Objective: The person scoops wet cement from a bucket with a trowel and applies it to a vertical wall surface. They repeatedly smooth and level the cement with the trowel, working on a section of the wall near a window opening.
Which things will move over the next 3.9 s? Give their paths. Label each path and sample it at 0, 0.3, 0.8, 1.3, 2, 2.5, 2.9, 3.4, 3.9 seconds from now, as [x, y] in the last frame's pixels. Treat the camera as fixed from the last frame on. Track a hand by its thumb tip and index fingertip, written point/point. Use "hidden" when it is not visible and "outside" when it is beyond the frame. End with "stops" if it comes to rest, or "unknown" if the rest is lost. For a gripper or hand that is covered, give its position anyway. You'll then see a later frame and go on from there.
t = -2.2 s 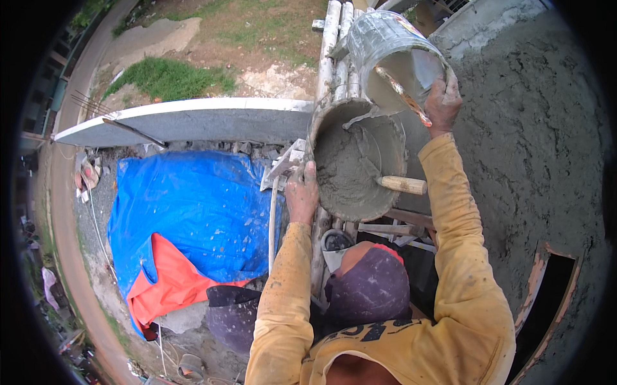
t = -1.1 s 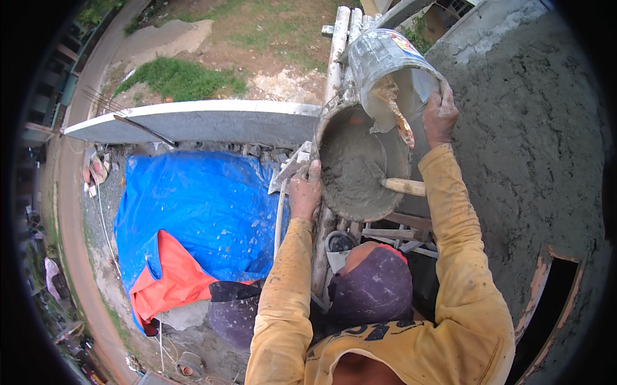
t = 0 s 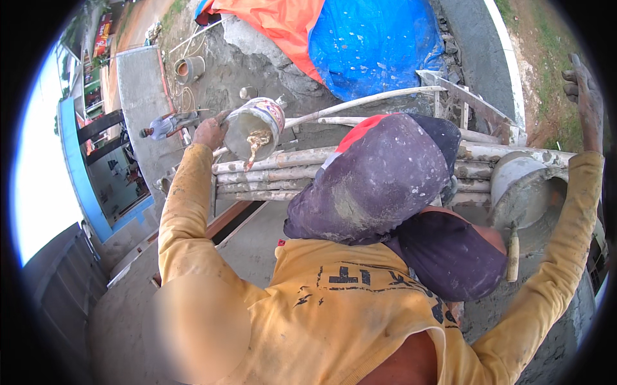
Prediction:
cement-coated mortar bucket: [528, 197] [528, 197] [533, 196] [529, 202] [527, 205] [528, 212] [530, 214] stops
wooden-handled trowel: [514, 236] [514, 236] [514, 236] [535, 238] [524, 240] [506, 223] [552, 234] [534, 232] [531, 228]
small labeled water pail: [254, 129] [251, 189] hidden hidden hidden hidden hidden hidden hidden
left hand: [227, 123]/[230, 111] [230, 176]/[237, 167] [227, 193]/[228, 169] [378, 14]/[376, 1] [542, 157]/[532, 154] [545, 172]/[535, 161] [547, 178]/[536, 165] [544, 188]/[532, 176] [541, 186]/[529, 175]

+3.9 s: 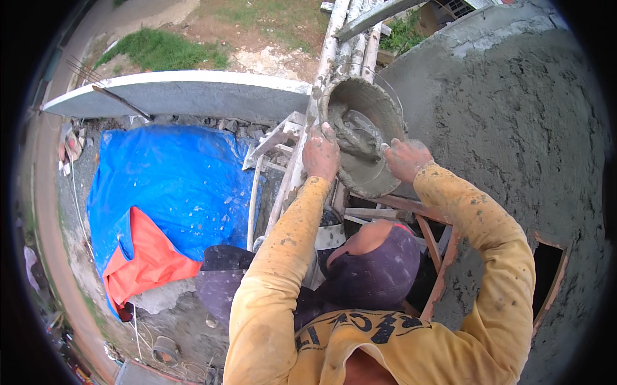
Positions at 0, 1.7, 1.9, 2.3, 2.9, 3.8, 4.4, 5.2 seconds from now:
cement-coated mortar bucket: [362, 137] [363, 141] [362, 137] [364, 136] [367, 134] [354, 136] [351, 143] [357, 148]
wooden-handled trowel: [371, 138] [378, 166] [383, 151] [375, 156] [373, 153] [366, 164] [373, 176] [396, 149]
left hand: [327, 125]/[319, 133] [329, 130]/[323, 137] [326, 126]/[321, 133] [329, 127]/[323, 131] [329, 122]/[324, 128] [312, 130]/[307, 131] [296, 133]/[297, 137] [315, 120]/[304, 126]
right hand: [398, 157]/[395, 151] [398, 173]/[399, 168] [409, 160]/[406, 156] [382, 171]/[384, 164] [392, 161]/[389, 155] [382, 179]/[382, 174] [405, 203]/[414, 186] [411, 174]/[416, 167]

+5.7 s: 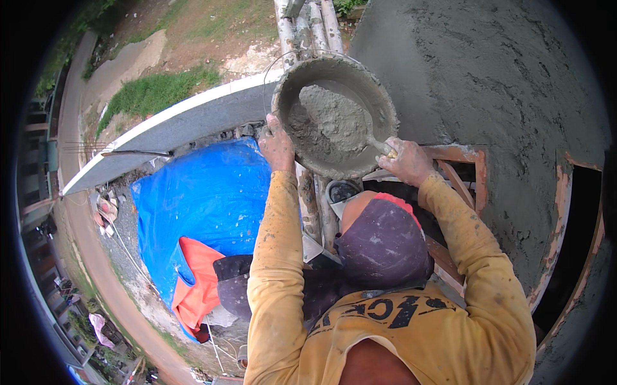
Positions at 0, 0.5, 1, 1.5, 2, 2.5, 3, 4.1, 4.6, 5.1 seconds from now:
cement-coated mortar bucket: [334, 116] [333, 123] [339, 118] [333, 122] [328, 123] [349, 119] [331, 128] [339, 117] [332, 123] [342, 115]
wooden-handled trowel: [359, 133] [442, 165] [383, 103] [341, 135] [516, 121] [359, 124] [308, 88] [360, 129] [346, 37] [401, 81]
left hand: [271, 116]/[280, 124] [263, 117]/[272, 119] [278, 108]/[283, 117] [272, 123]/[279, 125] [268, 125]/[280, 128] [300, 119]/[301, 118] [268, 130]/[279, 133] [289, 117]/[290, 122] [271, 130]/[281, 135] [291, 115]/[291, 117]
right hand: [382, 159]/[390, 148] [455, 180]/[450, 182] [414, 129]/[416, 113] [370, 163]/[375, 147] [511, 132]/[506, 124] [378, 138]/[382, 129] [354, 106]/[355, 96] [384, 148]/[389, 138] [377, 52]/[370, 53] [442, 97]/[440, 83]

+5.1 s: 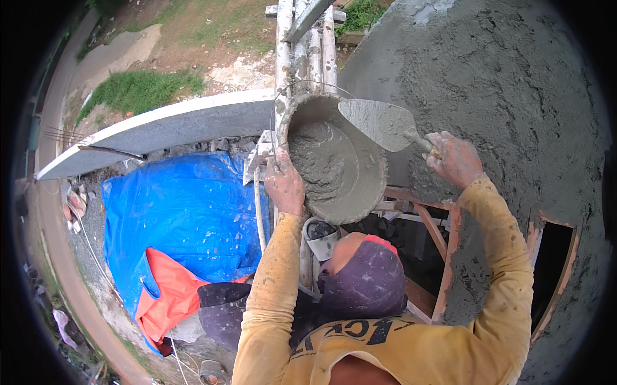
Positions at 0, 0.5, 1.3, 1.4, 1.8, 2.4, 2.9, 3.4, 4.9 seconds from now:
cement-coated mortar bucket: [333, 159] [332, 160] [325, 156] [330, 156] [337, 162] [338, 162] [349, 163] [320, 165] [321, 162]
wooden-handled trowel: [396, 131] [353, 168] [478, 67] [408, 118] [346, 179] [443, 111] [386, 150] [340, 146] [363, 185]
left hand: [281, 154]/[279, 153] [275, 153]/[277, 154] [270, 156]/[269, 154] [280, 154]/[277, 152] [290, 153]/[287, 153] [276, 159]/[279, 158] [306, 155]/[299, 152] [270, 159]/[270, 155] [261, 159]/[266, 157]
right hand: [434, 152]/[433, 137] [370, 193]/[374, 180] [494, 107]/[491, 94] [443, 146]/[444, 131] [365, 198]/[370, 189] [460, 130]/[454, 129] [398, 175]/[402, 160] [380, 181]/[384, 157] [402, 214]/[396, 198]

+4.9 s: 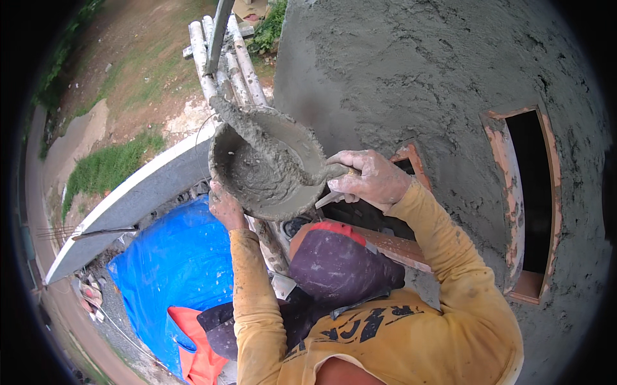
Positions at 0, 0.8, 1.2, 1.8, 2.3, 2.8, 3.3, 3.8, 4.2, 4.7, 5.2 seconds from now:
cement-coated mortar bucket: [268, 165] [280, 159] [270, 164] [267, 155] [274, 157] [263, 160] [274, 155] [270, 159] [274, 161] [287, 154] [275, 160]
wooden-handled trowel: [294, 166] [298, 161] [273, 129] outside [296, 158] outside [324, 105] [293, 162] [366, 46] [342, 136] [297, 162]
left hand: [216, 181]/[222, 178] [255, 169]/[245, 159] [220, 175]/[227, 174] [227, 171]/[225, 168] [239, 165]/[237, 165] [217, 177]/[224, 178] [236, 160]/[235, 164] [225, 170]/[230, 170] [218, 178]/[229, 176] [254, 168]/[248, 160] [231, 182]/[226, 176]
right hand: [339, 176]/[332, 166] [315, 168]/[319, 157] [316, 136]/[316, 118] [435, 22]/[429, 15] [316, 172]/[318, 160] [309, 6]/[306, 12] [362, 109]/[363, 97] [319, 177]/[320, 163] [400, 63]/[388, 61] [369, 148]/[372, 136] [317, 179]/[323, 168]

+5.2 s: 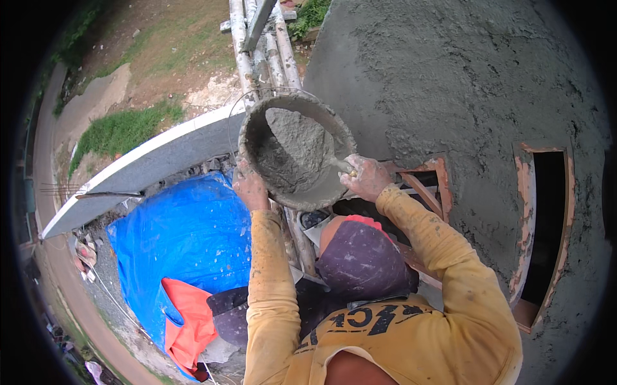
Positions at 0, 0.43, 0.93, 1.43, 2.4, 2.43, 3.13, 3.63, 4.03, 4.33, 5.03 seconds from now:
cement-coated mortar bucket: [298, 151] [292, 154] [292, 154] [295, 145] [292, 246] [291, 251] [401, 283] [367, 299] outside outside hidden
wooden-handled trowel: [319, 156] [455, 113] [461, 211] [344, 159] [317, 298] [330, 294] [386, 256] [374, 328] [565, 179] [461, 293] hidden
left hand: [248, 167]/[242, 161] [231, 219]/[232, 230] [235, 248]/[223, 255] [267, 178]/[263, 183] [250, 321]/[238, 317] [247, 325]/[235, 320] [344, 345]/[331, 355] [282, 375]/[275, 366] outside outside unknown
right hand: [338, 176]/[345, 165] [475, 130]/[462, 127] [475, 225]/[473, 214] [370, 188]/[373, 176] [392, 308]/[380, 287] [400, 309]/[386, 292] [411, 275]/[410, 260] [466, 343]/[450, 314] [580, 216]/[567, 206] [501, 299]/[490, 275] unknown

